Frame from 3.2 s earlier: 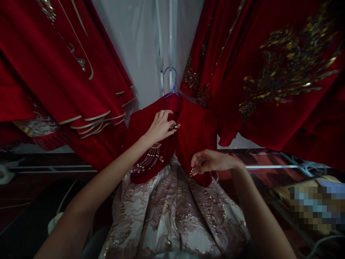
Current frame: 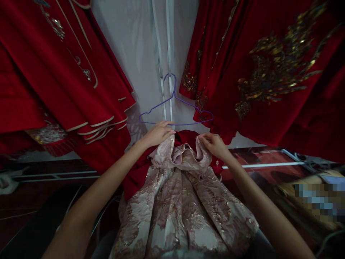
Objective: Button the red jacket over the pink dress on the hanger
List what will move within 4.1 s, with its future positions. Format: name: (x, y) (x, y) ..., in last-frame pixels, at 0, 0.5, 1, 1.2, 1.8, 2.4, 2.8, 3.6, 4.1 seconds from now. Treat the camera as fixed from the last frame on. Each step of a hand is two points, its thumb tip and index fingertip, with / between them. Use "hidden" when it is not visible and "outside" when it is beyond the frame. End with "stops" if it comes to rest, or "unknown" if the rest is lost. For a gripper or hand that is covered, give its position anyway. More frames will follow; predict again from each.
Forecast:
left hand: (175, 133)/(175, 134) (184, 146)/(182, 147) (189, 146)/(187, 147) (187, 141)/(187, 142) (131, 126)/(132, 126) (135, 119)/(137, 120) (131, 127)/(133, 130) (134, 113)/(139, 118) (136, 150)/(136, 149)
right hand: (200, 137)/(197, 139) (228, 127)/(226, 127) (213, 112)/(212, 113) (202, 107)/(204, 111) (204, 108)/(207, 112) stops

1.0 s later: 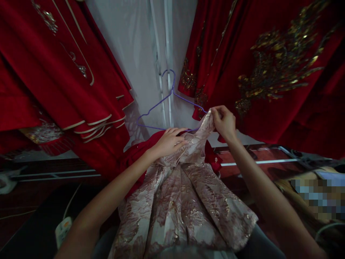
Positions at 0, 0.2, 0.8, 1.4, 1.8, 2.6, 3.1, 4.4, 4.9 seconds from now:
red jacket with jeweled clasps: (137, 158) (137, 158) (137, 158) (137, 158) (137, 158) (137, 158) (135, 167) (152, 138) (154, 133)
left hand: (188, 144)/(186, 145) (186, 139)/(186, 140) (130, 125)/(131, 125) (133, 118)/(135, 118) (129, 126)/(131, 128) (132, 112)/(137, 117) (135, 149)/(135, 148) (155, 112)/(152, 117) (152, 113)/(148, 118)
right hand: (213, 110)/(211, 111) (201, 105)/(204, 109) (203, 106)/(206, 110) (204, 106)/(207, 111) (204, 106)/(207, 111) (203, 107)/(207, 111) (203, 107)/(206, 112) (184, 114)/(186, 118) (185, 110)/(184, 105)

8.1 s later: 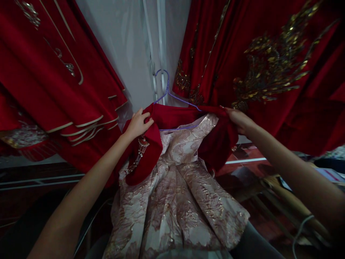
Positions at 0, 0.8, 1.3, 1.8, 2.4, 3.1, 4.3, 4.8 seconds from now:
red jacket with jeweled clasps: (156, 133) (155, 133) (166, 132) (167, 139) (168, 140) (168, 138) stops
left hand: (152, 120)/(149, 123) (152, 125)/(148, 119) (165, 133)/(162, 128) (164, 135)/(164, 131) (170, 133)/(171, 131) (168, 127)/(173, 130) (156, 151)/(156, 149) (152, 144)/(154, 141)
right hand: (220, 114)/(216, 112) (199, 111)/(201, 116) (172, 131)/(178, 126) (171, 133)/(170, 129) (174, 131)/(171, 124) (172, 139)/(176, 123) (158, 150)/(162, 144) (164, 143)/(161, 139)

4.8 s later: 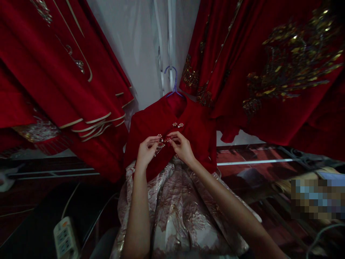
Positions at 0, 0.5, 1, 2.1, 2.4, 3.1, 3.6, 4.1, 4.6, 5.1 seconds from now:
left hand: (159, 142)/(160, 138) (160, 143)/(161, 139) (163, 143)/(161, 139) (160, 142)/(160, 139) (163, 158)/(165, 153) (155, 160)/(149, 144) (160, 156)/(158, 153) (167, 165)/(167, 161) (169, 160)/(166, 160) (165, 161)/(162, 157)
right hand: (171, 141)/(168, 137) (168, 141)/(166, 135) (169, 142)/(167, 136) (166, 137)/(165, 134) (178, 154)/(176, 152) (180, 157)/(181, 157) (180, 157)/(181, 156) (175, 159)/(174, 154) (171, 156)/(170, 152) (177, 167)/(173, 154)

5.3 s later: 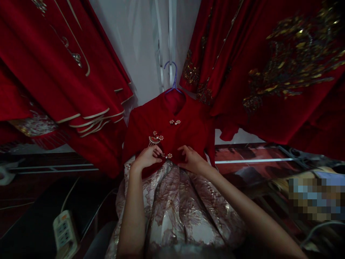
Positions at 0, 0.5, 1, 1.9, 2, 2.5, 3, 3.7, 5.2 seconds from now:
red jacket with jeweled clasps: (170, 132) (171, 132) (171, 132) (171, 132) (172, 133) (173, 133) (176, 134) (181, 136) hidden
purple wire hanger: (174, 86) (174, 86) (174, 86) (174, 86) (174, 86) (174, 86) (174, 86) (174, 86) (177, 97)
left hand: (162, 162)/(162, 155) (169, 160)/(165, 156) (169, 159)/(165, 157) (166, 146)/(163, 143) (160, 139)/(161, 139) (157, 137)/(158, 137) (169, 129)/(168, 127) (179, 127)/(179, 126) unknown
right hand: (180, 165)/(178, 151) (173, 158)/(172, 153) (170, 158)/(171, 155) (172, 158)/(173, 155) (176, 160)/(175, 157) (176, 162)/(175, 158) (179, 170)/(177, 166) (181, 172)/(177, 168) (216, 98)/(216, 110)

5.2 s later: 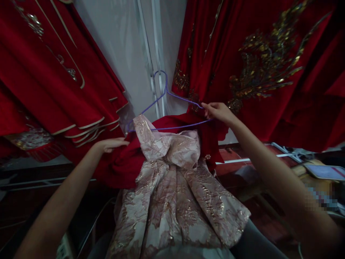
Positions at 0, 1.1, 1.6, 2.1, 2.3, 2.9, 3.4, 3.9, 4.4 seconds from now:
right hand: (203, 102)/(205, 113) (196, 122)/(192, 124) (193, 155)/(190, 149) unknown

